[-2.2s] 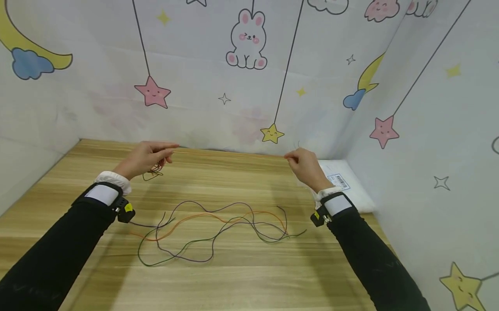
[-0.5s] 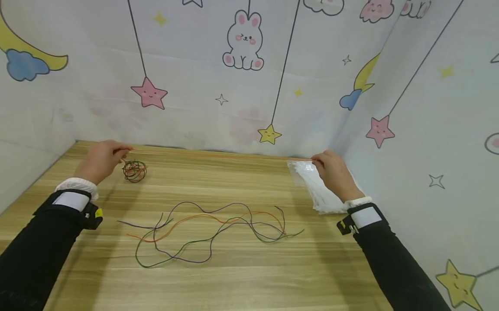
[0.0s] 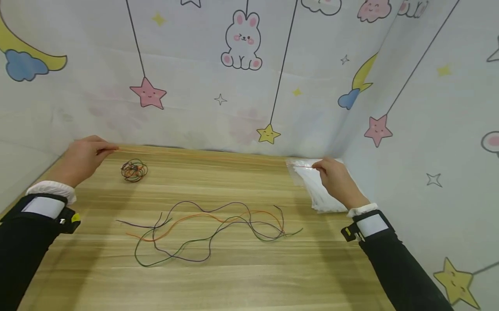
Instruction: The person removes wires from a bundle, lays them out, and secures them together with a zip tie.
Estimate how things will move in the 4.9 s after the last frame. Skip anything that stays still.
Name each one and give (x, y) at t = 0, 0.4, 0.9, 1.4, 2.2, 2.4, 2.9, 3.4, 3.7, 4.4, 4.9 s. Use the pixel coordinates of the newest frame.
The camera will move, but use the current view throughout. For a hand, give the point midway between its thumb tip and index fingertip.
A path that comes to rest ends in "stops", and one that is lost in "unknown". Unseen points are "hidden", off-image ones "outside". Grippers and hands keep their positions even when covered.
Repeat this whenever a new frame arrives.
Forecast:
long orange wire: (214, 158) (205, 172) (199, 191) (197, 201) (198, 210) (198, 211) (198, 211) (199, 211) (200, 212) (201, 211) (204, 208)
left hand: (114, 150) (92, 166) (82, 188) (78, 201) (81, 212) (81, 211) (80, 211) (81, 214) (83, 216) (86, 231) (88, 232)
right hand: (310, 169) (309, 182) (309, 195) (310, 204) (315, 208) (316, 209) (314, 209) (315, 210) (315, 213) (308, 223) (301, 222)

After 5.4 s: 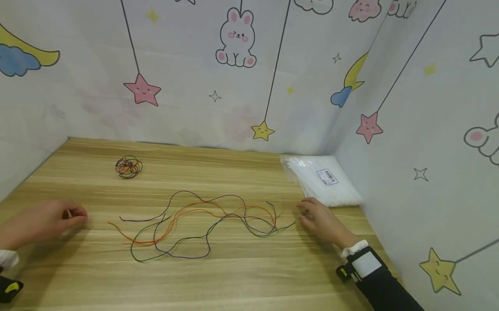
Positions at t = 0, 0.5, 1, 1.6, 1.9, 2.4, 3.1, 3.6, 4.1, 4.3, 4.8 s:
tangled bundle of colored wires: (129, 167) (129, 167) (135, 163) (159, 155) (192, 153) (213, 162) (204, 170) (186, 171) (175, 162) (171, 165) (162, 165)
green wire: hidden hidden hidden hidden hidden (224, 165) (232, 165) (232, 156) (226, 158) stops
left hand: (87, 218) (108, 166) (142, 167) (162, 157) (195, 151) (218, 161) (214, 162) (198, 170) (178, 167) (176, 164) (174, 157)
right hand: (293, 210) (290, 206) (278, 197) (252, 180) (232, 167) (222, 160) (250, 142) (260, 146) (266, 155) (266, 157) (273, 157)

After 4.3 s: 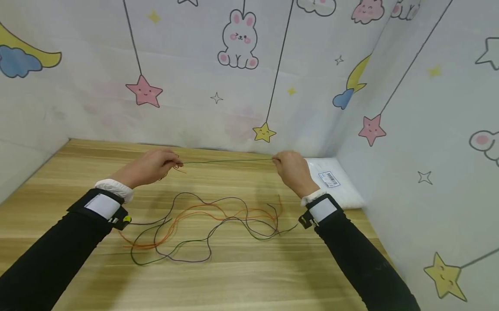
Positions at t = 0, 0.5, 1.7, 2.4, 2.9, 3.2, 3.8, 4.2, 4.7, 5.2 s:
tangled bundle of colored wires: (172, 167) (163, 167) (163, 164) (156, 164) (139, 168) (133, 166) (129, 160) (115, 169) (124, 167) (124, 167)
green wire: (228, 161) (229, 158) (229, 162) (230, 160) (225, 158) (220, 157) (212, 154) (214, 153) (215, 157) (234, 175)
left hand: (177, 165) (175, 158) (168, 166) (163, 164) (150, 158) (142, 153) (129, 149) (131, 146) (130, 153) (139, 150)
right hand: (268, 159) (275, 159) (284, 160) (292, 159) (294, 163) (291, 164) (287, 164) (292, 164) stops

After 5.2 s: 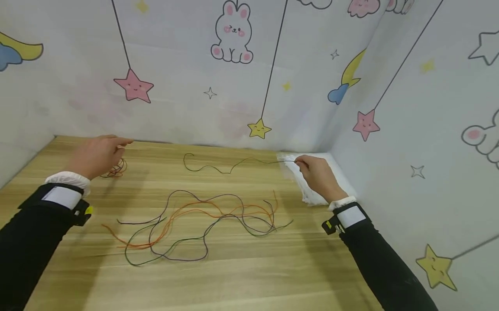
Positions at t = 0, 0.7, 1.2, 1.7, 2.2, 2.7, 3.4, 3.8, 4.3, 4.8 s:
green wire: (229, 172) (235, 166) (211, 156) (220, 157) (216, 159) (207, 181) (199, 200) (196, 207) (195, 210) (195, 213)
left hand: (130, 148) (218, 165) (205, 158) (206, 158) (157, 155) (111, 176) (86, 194) (81, 203) (79, 204) (82, 209)
right hand: (290, 163) (264, 167) (248, 158) (238, 164) (286, 171) (297, 190) (303, 204) (300, 208) (299, 212) (300, 214)

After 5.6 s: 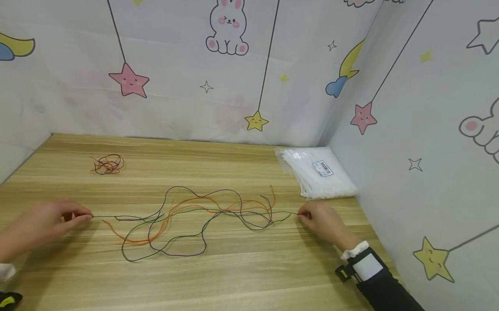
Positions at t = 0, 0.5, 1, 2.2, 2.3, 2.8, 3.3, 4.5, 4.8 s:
tangled bundle of colored wires: (108, 164) (108, 164) (108, 164) (125, 164) (130, 164) (194, 155) (208, 163) (143, 153) (125, 151)
short orange wire: hidden hidden hidden hidden hidden hidden (220, 149) (249, 161) (234, 159)
left hand: (91, 217) (103, 227) (105, 234) (127, 164) (135, 158) (193, 141) (216, 148) unknown
right hand: (294, 216) (286, 220) (283, 212) (254, 181) (251, 178) (216, 155) (218, 148) (232, 136) (219, 144)

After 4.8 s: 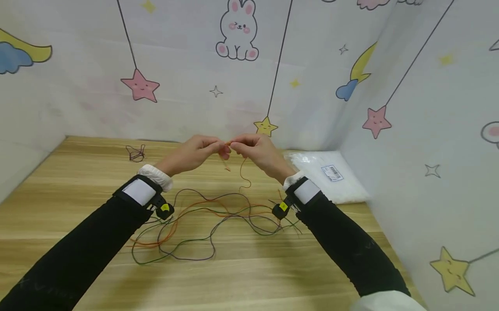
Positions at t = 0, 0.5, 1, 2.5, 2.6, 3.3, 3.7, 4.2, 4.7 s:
short orange wire: (243, 162) (233, 164) (227, 171) (211, 206) (211, 207) (211, 211) (212, 212) (213, 216) (212, 225)
left hand: (221, 147) (192, 161) (163, 170) (122, 201) (123, 202) (125, 208) (128, 207) (131, 208) (138, 213)
right hand: (228, 147) (262, 170) (282, 179) (290, 211) (290, 212) (290, 213) (291, 216) (289, 219) (281, 219)

